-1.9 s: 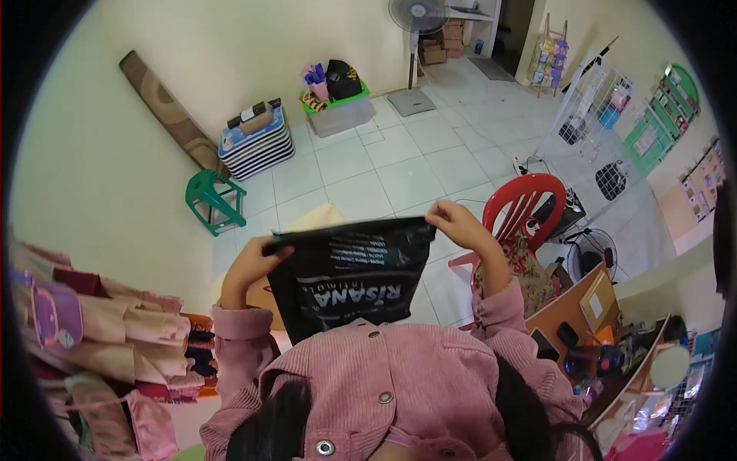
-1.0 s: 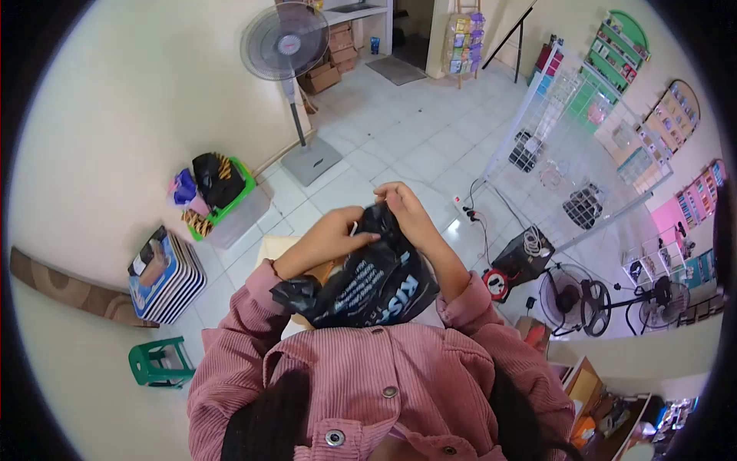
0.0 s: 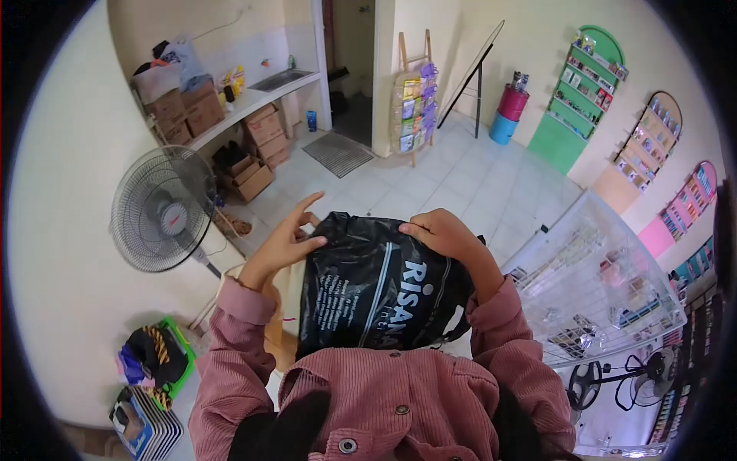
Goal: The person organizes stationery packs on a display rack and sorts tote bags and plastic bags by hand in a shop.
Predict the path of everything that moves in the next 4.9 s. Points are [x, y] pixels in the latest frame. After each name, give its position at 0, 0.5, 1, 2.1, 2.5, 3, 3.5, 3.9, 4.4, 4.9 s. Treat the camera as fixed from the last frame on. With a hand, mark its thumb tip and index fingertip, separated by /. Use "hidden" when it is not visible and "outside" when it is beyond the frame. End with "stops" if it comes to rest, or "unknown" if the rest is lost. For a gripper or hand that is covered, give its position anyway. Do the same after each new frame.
black Risana plastic bag: [380, 284] [360, 158] [306, 106] [270, 90] [264, 96] [251, 101] [234, 106] [242, 127] [229, 161] [234, 164]
cream tote bag with red lettering: [280, 309] [301, 192] [269, 130] [261, 120] [261, 118] [259, 127] [237, 127] [243, 149] [270, 176] [260, 187]
left hand: [322, 238]/[326, 209] [317, 159]/[321, 154] [287, 106]/[284, 103] [256, 108]/[248, 112] [258, 115]/[250, 118] [246, 124]/[242, 133] [237, 120]/[227, 123] [252, 130]/[241, 139] [275, 172]/[273, 175] [269, 180]/[265, 183]
right hand: [404, 230]/[421, 236] [376, 138]/[389, 141] [306, 107]/[304, 106] [281, 84]/[279, 81] [283, 101]/[270, 106] [248, 103]/[246, 107] [241, 112]/[237, 110] [248, 140]/[247, 147] [236, 171]/[229, 168] [237, 178]/[237, 180]

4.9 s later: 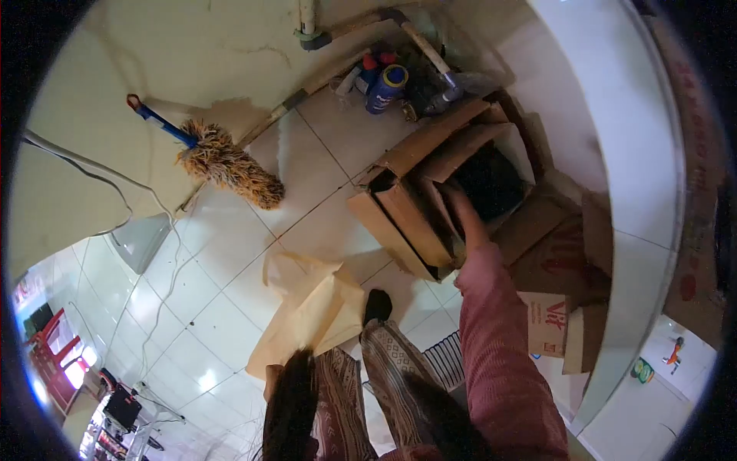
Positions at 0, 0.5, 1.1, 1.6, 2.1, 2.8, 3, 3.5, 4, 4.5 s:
black Risana plastic bag: [484, 188] [504, 199] stops
cream tote bag with red lettering: [309, 313] [290, 338] [308, 439] [276, 411] [255, 412] [309, 405] [332, 373] [329, 340] [328, 319] [364, 386]
left hand: [298, 367]/[293, 355] [297, 410]/[298, 395] [313, 457]/[298, 413] [266, 430]/[240, 422] [314, 411]/[304, 399] [234, 395]/[191, 346] [193, 315]/[192, 299] [249, 344]/[227, 313] [310, 384]/[256, 336] [352, 383]/[341, 362]
right hand: [437, 184]/[438, 175] [397, 337]/[373, 324] outside [410, 418]/[396, 411] [419, 444]/[402, 439] [440, 390]/[418, 380] [484, 296]/[475, 243] [403, 303]/[411, 273] [383, 361]/[392, 294] [368, 393]/[379, 322]

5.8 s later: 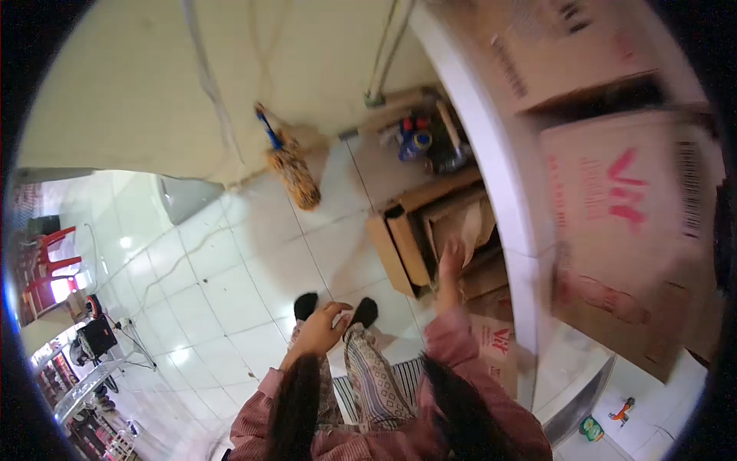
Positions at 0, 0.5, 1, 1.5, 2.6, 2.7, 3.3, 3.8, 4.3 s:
left hand: [348, 318]/[349, 308] [187, 434]/[187, 414] [111, 424]/[105, 414] unknown
right hand: [444, 237]/[448, 234] [189, 372]/[209, 366] [77, 344]/[87, 347] [32, 301]/[34, 300] unknown

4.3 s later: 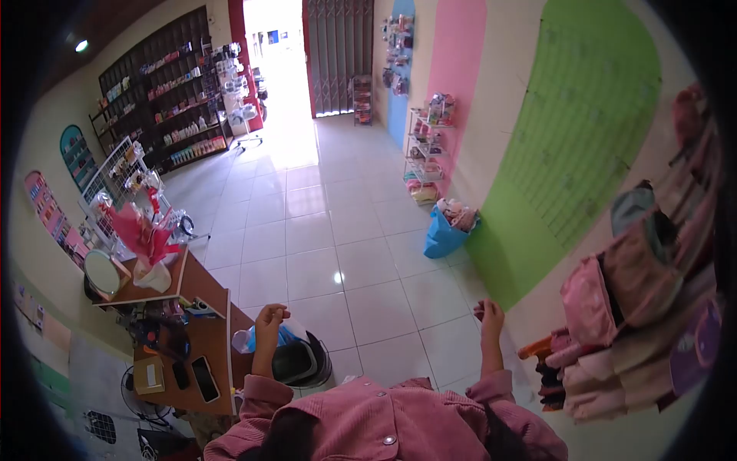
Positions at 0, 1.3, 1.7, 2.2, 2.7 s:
left hand: [280, 309]/[284, 308] [309, 112]/[311, 113] [308, 103]/[308, 105] [334, 81]/[335, 83] [331, 76]/[331, 78]
right hand: [487, 299]/[480, 304] [401, 112]/[399, 115] [381, 92]/[380, 94] [390, 88]/[390, 90] [362, 79]/[363, 80]

